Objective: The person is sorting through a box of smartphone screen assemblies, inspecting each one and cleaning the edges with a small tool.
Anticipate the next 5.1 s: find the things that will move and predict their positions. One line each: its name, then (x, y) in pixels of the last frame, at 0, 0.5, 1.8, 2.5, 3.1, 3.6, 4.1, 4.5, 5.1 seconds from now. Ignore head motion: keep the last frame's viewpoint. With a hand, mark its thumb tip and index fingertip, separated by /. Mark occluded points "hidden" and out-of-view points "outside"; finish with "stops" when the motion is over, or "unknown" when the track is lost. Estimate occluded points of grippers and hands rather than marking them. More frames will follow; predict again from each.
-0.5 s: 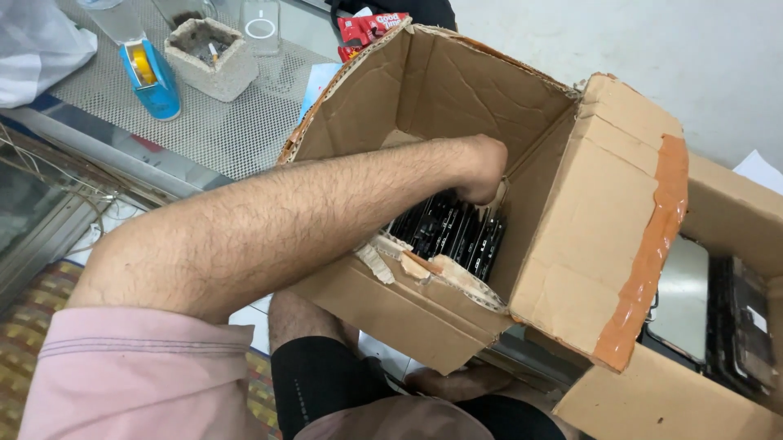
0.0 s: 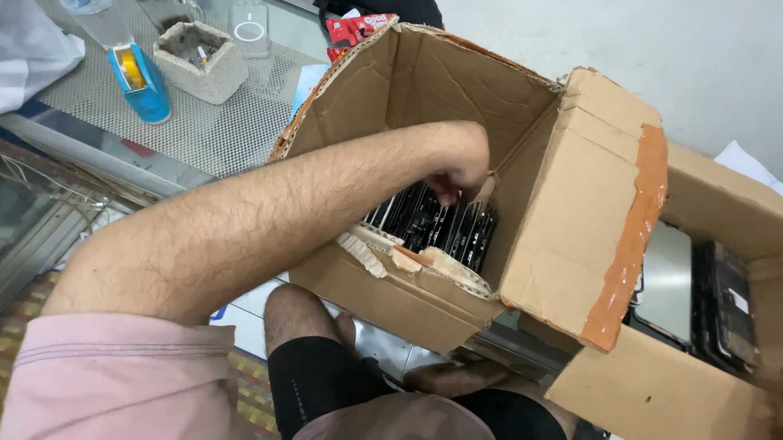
silver-backed screen with orange flex cable: hidden (452, 190) (755, 231) outside (742, 251) (757, 257) (776, 258) (778, 261) outside
left hand: (465, 201)/(467, 212) (452, 152)/(439, 161) (639, 212)/(687, 161) (724, 241)/(719, 252) (697, 251)/(694, 259) (702, 267)/(693, 268) (706, 262)/(693, 266) (704, 263)/(697, 270) (712, 268)/(695, 269)

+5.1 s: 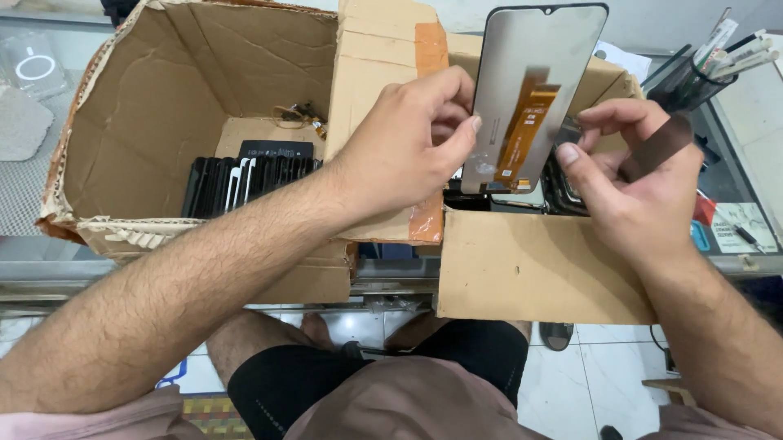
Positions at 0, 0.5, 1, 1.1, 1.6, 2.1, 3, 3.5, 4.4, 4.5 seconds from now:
thin flat metal pry tool: (656, 148) (623, 156) (578, 173) (561, 188) (541, 174) (519, 124) hidden hidden hidden hidden
silver-backed screen with orange flex cable: (531, 100) (530, 115) (529, 114) (530, 111) (545, 81) (447, 46) (492, 82) (500, 94) (494, 93) (494, 94)
left hand: (476, 121)/(462, 127) (484, 137)/(491, 133) (482, 134)/(483, 140) (483, 134)/(484, 140) (482, 118)/(472, 125) (407, 72)/(394, 75) (427, 116)/(417, 115) (430, 129)/(421, 127) stops
right hand: (569, 144)/(586, 125) (539, 163)/(541, 150) (607, 154)/(605, 131) (586, 168)/(605, 146) (536, 183)/(557, 156) (535, 118)/(552, 118) (491, 152)/(465, 145) (491, 150)/(458, 144) (483, 150)/(450, 152) (487, 147)/(450, 154)

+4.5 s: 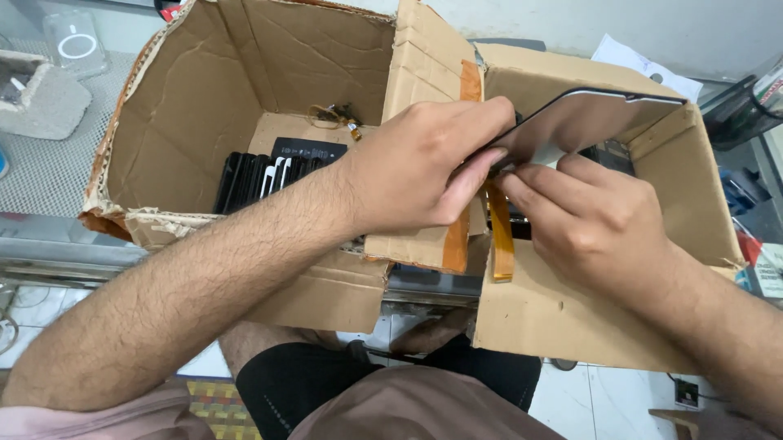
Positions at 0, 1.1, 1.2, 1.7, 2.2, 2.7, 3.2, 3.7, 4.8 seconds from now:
thin flat metal pry tool: hidden hidden hidden hidden hidden hidden hidden (601, 132) (750, 180)
silver-backed screen with orange flex cable: (573, 125) (567, 115) (566, 115) (563, 110) (562, 118) (563, 114) (559, 111) (498, 90) (617, 171)
left hand: (495, 153)/(484, 152) (490, 146)/(479, 145) (491, 146)/(479, 142) (489, 138)/(479, 139) (489, 144)/(478, 142) (488, 139)/(482, 138) (485, 138)/(481, 138) (500, 121)/(500, 116) (435, 216)/(430, 178)
right hand: (553, 178)/(509, 181) (520, 169)/(499, 178) (506, 181)/(495, 181) (579, 173)/(530, 172) (564, 169)/(532, 172) (586, 170)/(545, 174) (574, 169)/(547, 172) (566, 145)/(554, 141) (679, 181)/(668, 190)

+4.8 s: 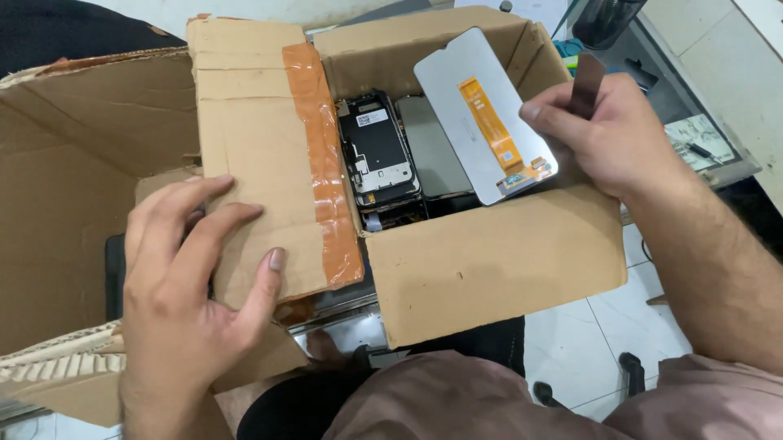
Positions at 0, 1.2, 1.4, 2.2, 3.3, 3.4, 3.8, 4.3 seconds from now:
thin flat metal pry tool: (585, 88) (612, 69) (636, 106) (713, 222) hidden hidden (665, 220) (658, 210)
silver-backed screen with orange flex cable: (485, 116) (546, 95) (521, 120) (514, 142) stops
left hand: (274, 248)/(252, 213) (271, 248)/(251, 214) (269, 248)/(249, 214) (264, 263)/(242, 228) (270, 259)/(254, 231) (270, 259)/(252, 228) (263, 280)/(249, 231) (258, 278)/(244, 229)
right hand: (527, 112)/(523, 123) (586, 85)/(592, 113) (556, 103)/(590, 135) (702, 189)/(667, 228) (640, 202)/(640, 191) (634, 197)/(643, 188) (690, 240)/(641, 203) (689, 234)/(634, 200)

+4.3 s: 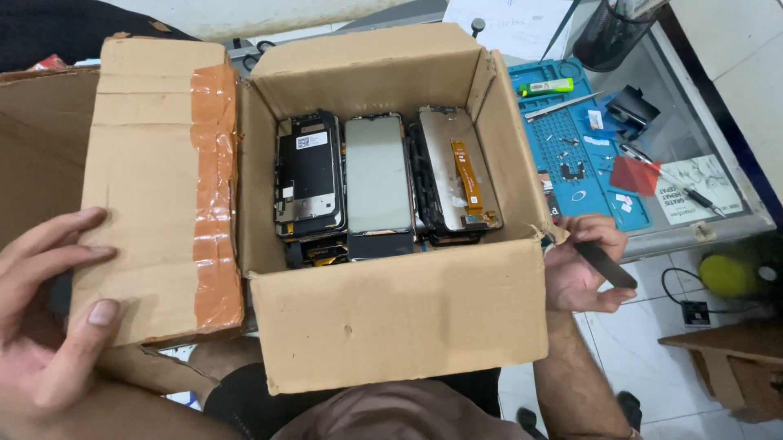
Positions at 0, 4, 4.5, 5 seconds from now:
flat black phone battery: hidden (12, 167) outside outside
left hand: (107, 303)/(105, 250) outside/(14, 173) outside outside/(1, 142)

